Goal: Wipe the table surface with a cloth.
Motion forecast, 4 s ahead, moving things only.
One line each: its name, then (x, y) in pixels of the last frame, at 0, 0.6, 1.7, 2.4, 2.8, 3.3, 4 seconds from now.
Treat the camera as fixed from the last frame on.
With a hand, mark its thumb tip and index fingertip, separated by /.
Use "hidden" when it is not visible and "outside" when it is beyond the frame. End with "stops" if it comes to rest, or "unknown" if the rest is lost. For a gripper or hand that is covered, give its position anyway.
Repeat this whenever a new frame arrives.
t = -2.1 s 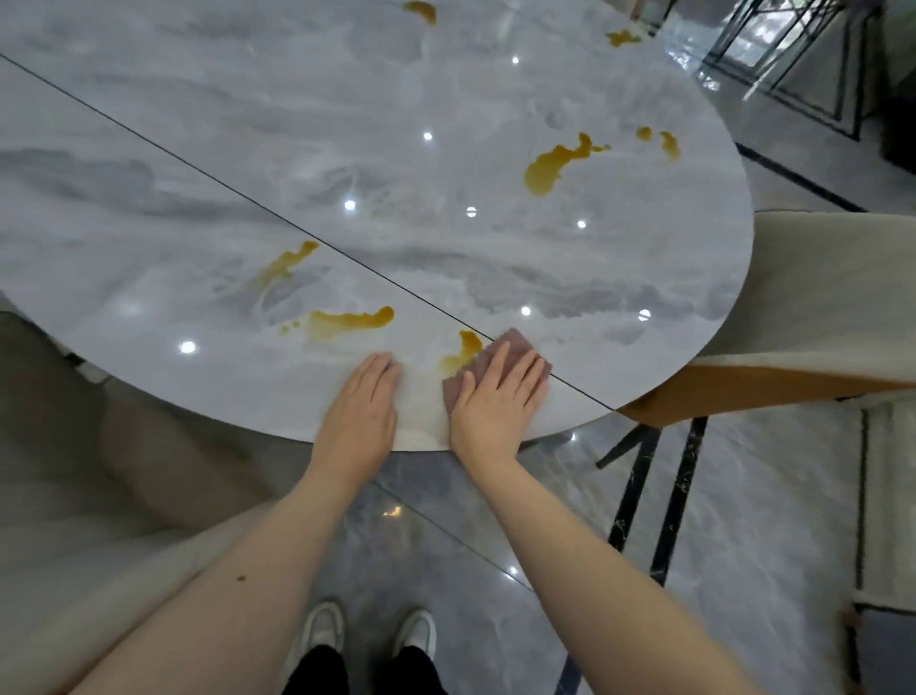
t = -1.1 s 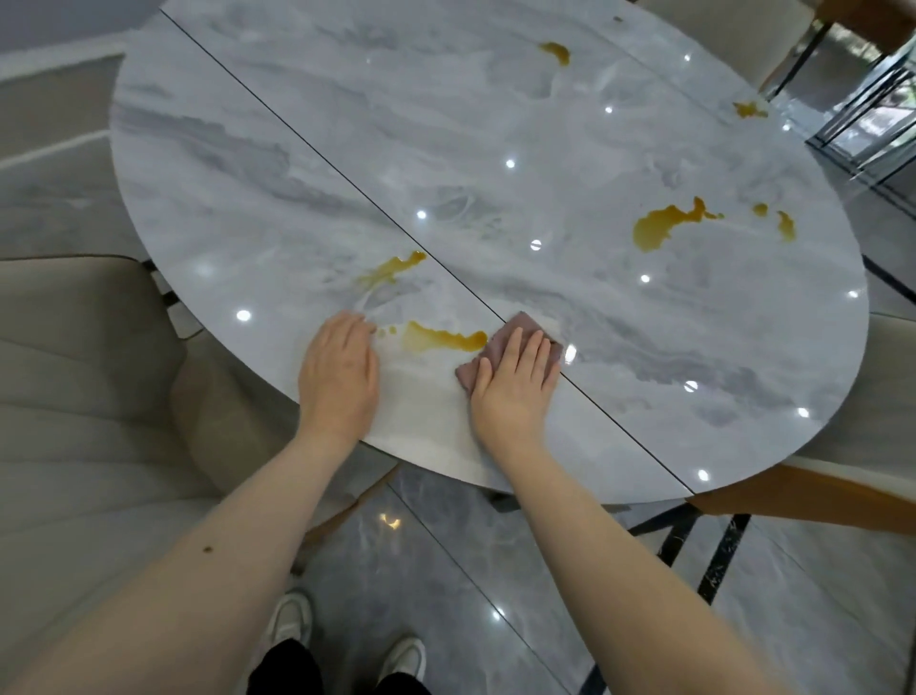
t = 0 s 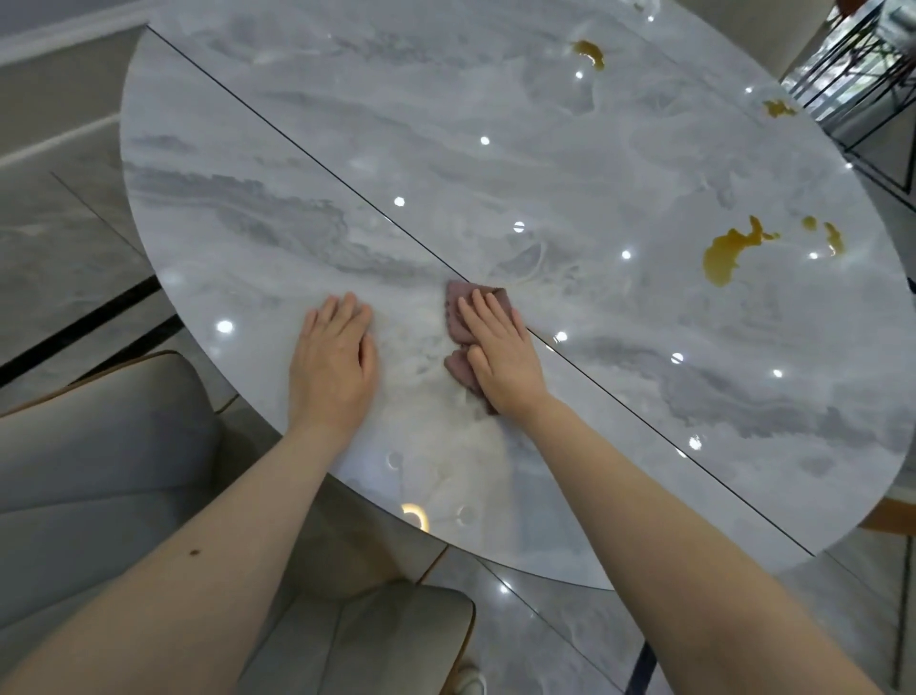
mauve cleaning cloth: (477, 341) (491, 446) (513, 507) (469, 395) (467, 478) (616, 539) (840, 556)
left hand: (362, 332)/(361, 303) (377, 356)/(364, 312) (375, 374)/(366, 348) (370, 369)/(359, 341) (377, 373)/(366, 342) (481, 444)/(475, 408) (845, 497)/(824, 507)
right hand: (473, 344)/(463, 300) (502, 459)/(483, 414) (556, 511)/(522, 490) (438, 384)/(432, 341) (442, 492)/(422, 449) (610, 548)/(576, 502) (867, 527)/(843, 510)

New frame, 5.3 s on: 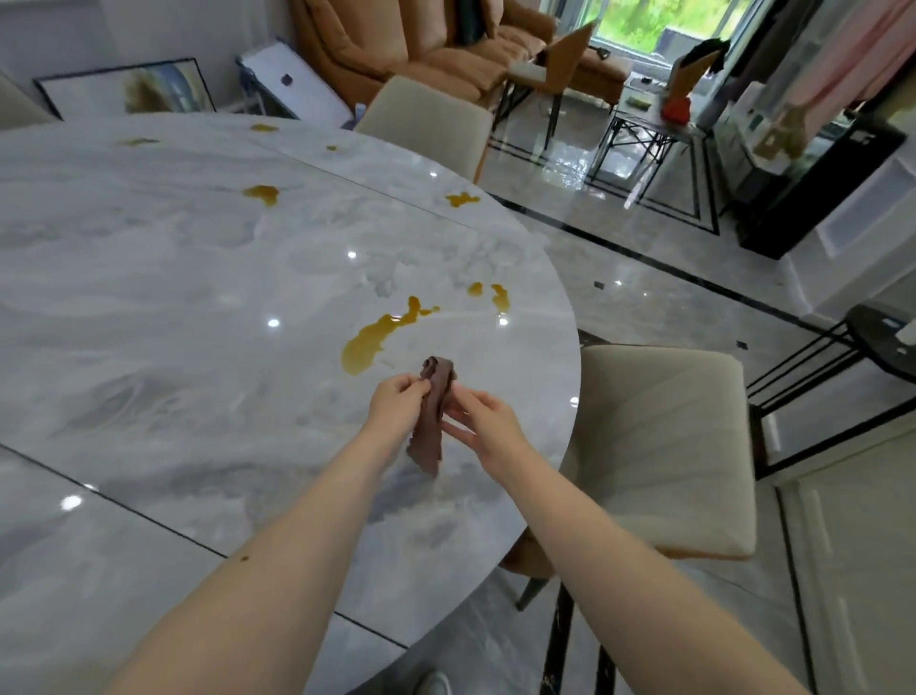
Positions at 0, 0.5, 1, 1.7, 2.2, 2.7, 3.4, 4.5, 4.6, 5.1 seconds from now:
mauve cleaning cloth: (429, 413) (442, 385) (447, 376) (449, 404) (453, 421) (430, 405) (408, 313) (365, 393) (362, 385) (390, 346)
left hand: (428, 383)/(431, 394) (407, 351)/(421, 358) (426, 333)/(437, 347) (405, 369)/(386, 368) (442, 390)/(442, 390) (443, 366)/(439, 358) (352, 288)/(367, 278) (389, 373)/(338, 375) (385, 365)/(333, 366) (417, 330)/(406, 313)
right hand: (451, 388)/(446, 395) (487, 371)/(485, 365) (467, 370)/(460, 376) (486, 368)/(462, 371) (448, 411)/(453, 387) (451, 379)/(441, 362) (450, 286)/(433, 284) (464, 392)/(455, 364) stops

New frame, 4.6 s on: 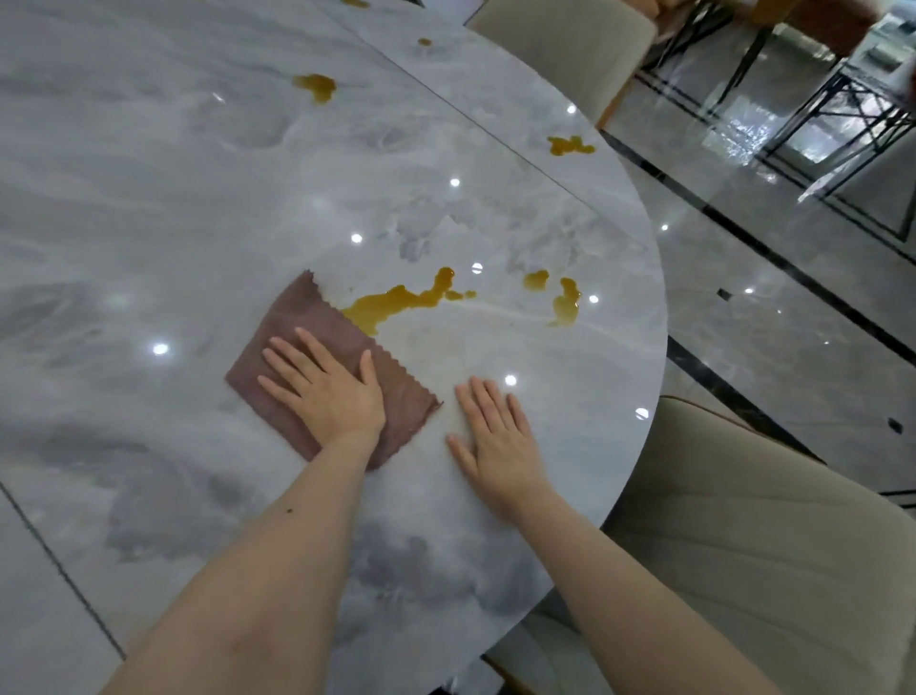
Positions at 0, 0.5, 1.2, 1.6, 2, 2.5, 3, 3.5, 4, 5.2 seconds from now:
mauve cleaning cloth: (329, 374) (388, 329) (363, 309) (433, 332) (385, 381) (481, 342) (400, 355) (467, 370) (528, 386) (565, 333)
left hand: (367, 357)/(301, 339) (427, 320)/(426, 289) (392, 293)/(387, 251) (459, 318)/(474, 289) (419, 364)/(422, 332) (511, 327)/(516, 295) (424, 332)/(421, 300) (491, 346)/(476, 314) (553, 356)/(511, 331) (571, 304)/(542, 285)
right hand: (450, 430)/(463, 382) (452, 430)/(463, 381) (452, 428)/(462, 380) (451, 424)/(463, 383) (494, 401)/(507, 365) (519, 408)/(538, 368) (520, 409)/(539, 369) (545, 407)/(549, 368) (613, 355)/(616, 315) (614, 270)/(601, 245)

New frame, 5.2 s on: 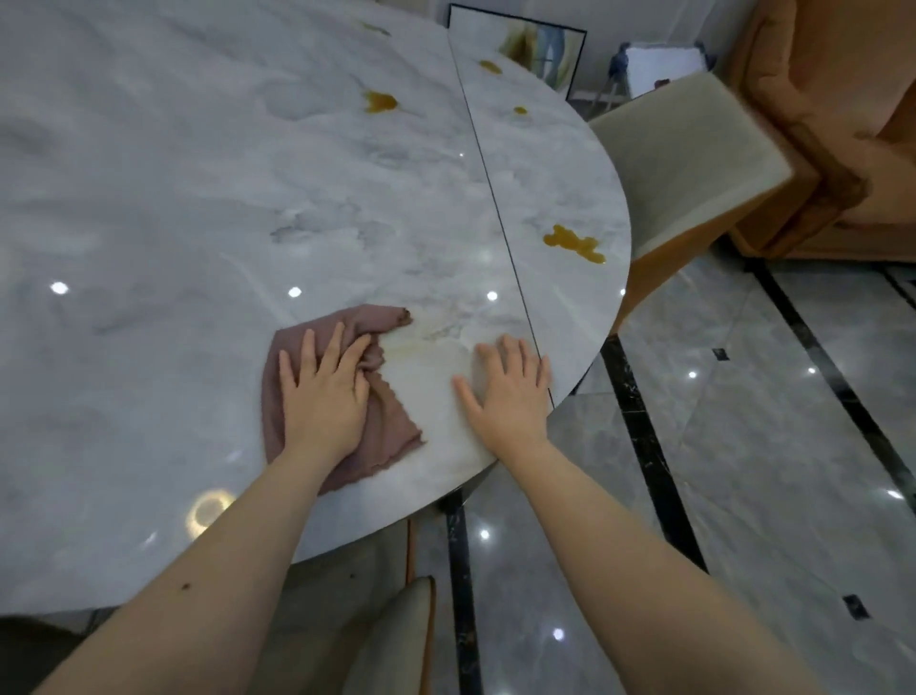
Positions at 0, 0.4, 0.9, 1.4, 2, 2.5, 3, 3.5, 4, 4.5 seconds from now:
mauve cleaning cloth: (338, 397) (413, 353) (326, 345) (394, 338) (398, 403) (429, 349) (406, 291) (366, 369) (191, 307) (216, 361)
left hand: (360, 368)/(362, 335) (451, 331)/(457, 299) (343, 319)/(340, 286) (418, 317)/(428, 287) (427, 370)/(446, 366) (449, 341)/(450, 317) (427, 298)/(423, 263) (385, 389)/(382, 358) (213, 313)/(201, 277) (135, 367)/(132, 335)
right hand: (460, 374)/(482, 344) (470, 370)/(491, 335) (468, 369)/(490, 332) (467, 369)/(504, 320) (479, 367)/(500, 321) (486, 368)/(506, 321) (485, 373)/(500, 323) (453, 362)/(471, 331) (370, 356)/(381, 326) (197, 348)/(215, 310)

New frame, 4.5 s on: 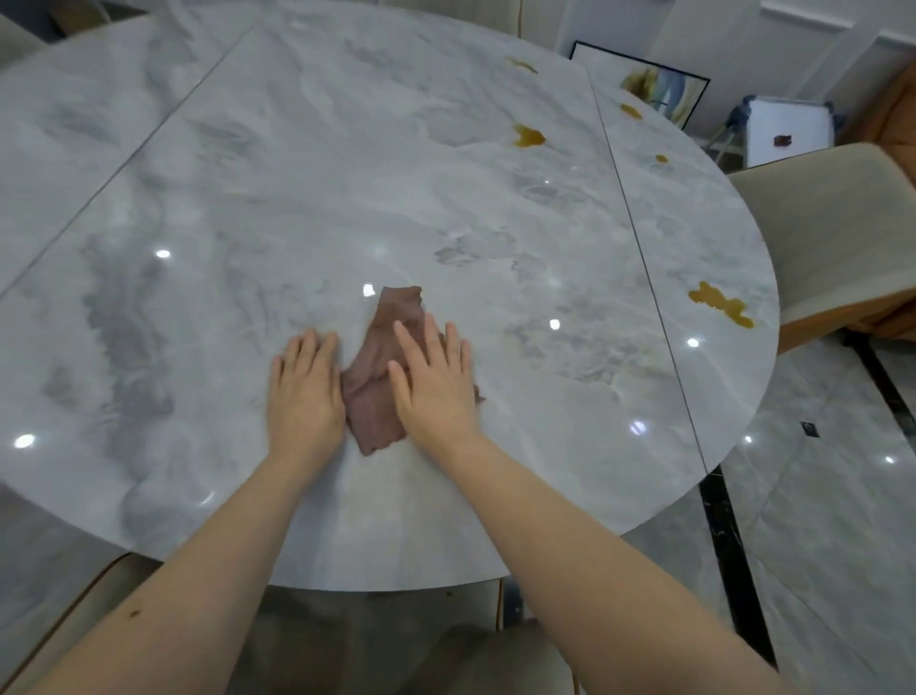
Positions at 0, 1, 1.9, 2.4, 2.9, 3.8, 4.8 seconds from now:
mauve cleaning cloth: (401, 371) (609, 377) (594, 444) (712, 377) (709, 297) (728, 274) (737, 303)
left hand: (326, 364)/(323, 333) (445, 387)/(443, 360) (503, 404)/(490, 372) (670, 359)/(640, 336) (686, 311)/(657, 285) (681, 313)/(650, 290) (673, 293)/(652, 292)
right hand: (395, 358)/(400, 322) (570, 357)/(586, 326) (564, 434)/(550, 404) (719, 364)/(705, 329) (704, 294)/(696, 266) (715, 272)/(707, 249) (734, 300)/(731, 274)

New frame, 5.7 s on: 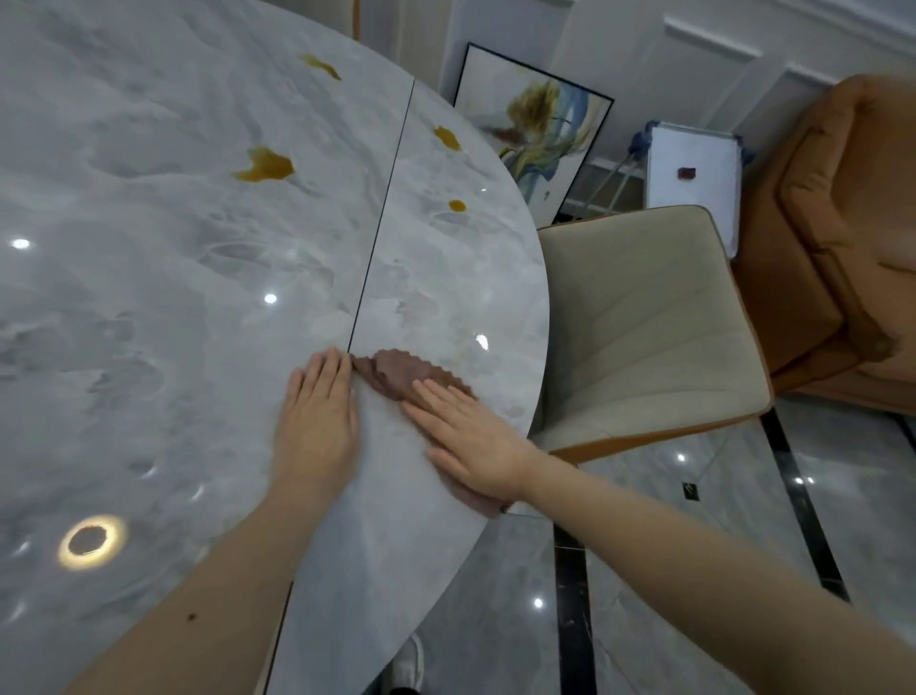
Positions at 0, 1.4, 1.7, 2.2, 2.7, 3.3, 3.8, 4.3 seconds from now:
mauve cleaning cloth: (437, 416) (484, 228) (453, 197) (466, 219) (438, 294) (381, 370) (401, 306) (298, 200)
left hand: (349, 389)/(337, 364) (392, 231)/(375, 213) (389, 227)/(372, 215) (388, 227)/(373, 214) (365, 218)/(361, 206) (305, 363)/(308, 340) (262, 272)/(258, 261) (193, 216)/(162, 205)
right hand: (427, 444)/(410, 398) (466, 227)/(487, 199) (440, 200)/(443, 171) (458, 222)/(454, 194) (434, 309)/(413, 284) (392, 399)/(355, 374) (378, 274)/(381, 241) (280, 164)/(293, 131)

